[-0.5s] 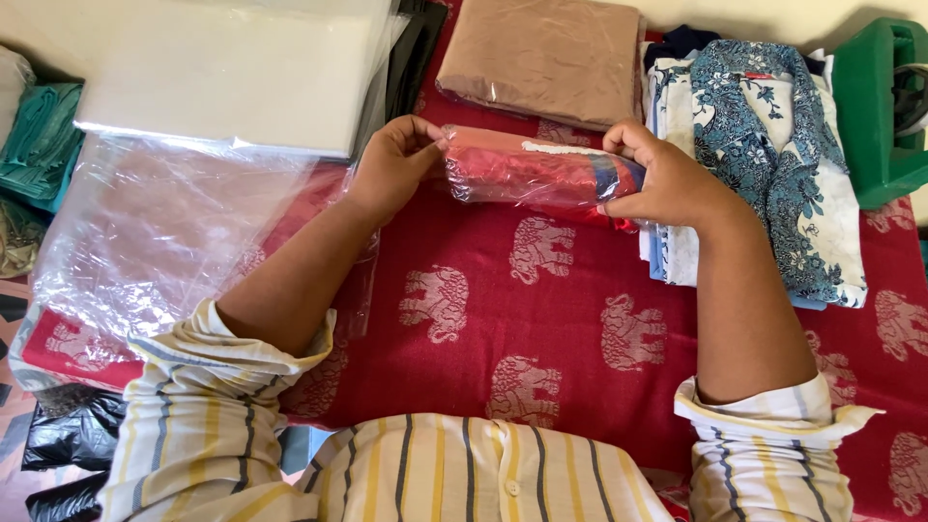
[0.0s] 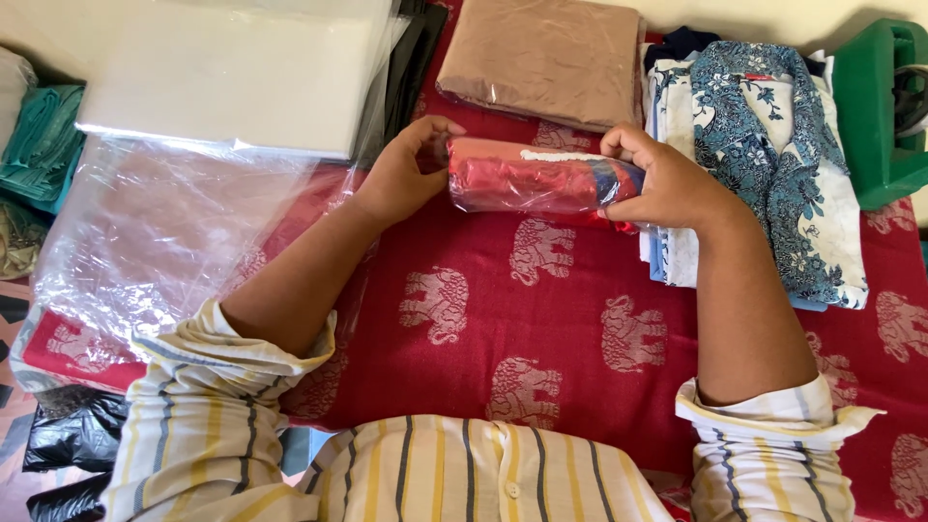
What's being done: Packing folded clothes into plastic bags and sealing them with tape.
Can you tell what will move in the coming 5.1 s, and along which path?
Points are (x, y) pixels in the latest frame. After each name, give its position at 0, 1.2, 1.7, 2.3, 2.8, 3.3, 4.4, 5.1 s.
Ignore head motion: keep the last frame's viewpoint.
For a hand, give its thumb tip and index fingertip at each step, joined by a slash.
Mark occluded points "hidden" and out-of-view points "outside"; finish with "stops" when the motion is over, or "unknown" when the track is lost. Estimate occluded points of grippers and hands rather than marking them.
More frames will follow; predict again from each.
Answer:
red and blue garment in clear plastic bag: (544, 177) (562, 166) (541, 156) (543, 156) (540, 158) (542, 158) (544, 154) (535, 167)
left hand: (461, 175)/(465, 135) (482, 193)/(470, 138) (461, 173)/(452, 137) (457, 179)/(459, 162) (439, 159)/(451, 147) (424, 160)/(428, 149) (448, 194)/(445, 192) (446, 168)/(441, 154)
right hand: (614, 218)/(607, 166) (626, 199)/(652, 145) (637, 167)/(646, 149) (644, 161)/(635, 138) (643, 181)/(631, 140) (646, 163)/(654, 159) (623, 141)/(628, 155) (632, 193)/(622, 198)

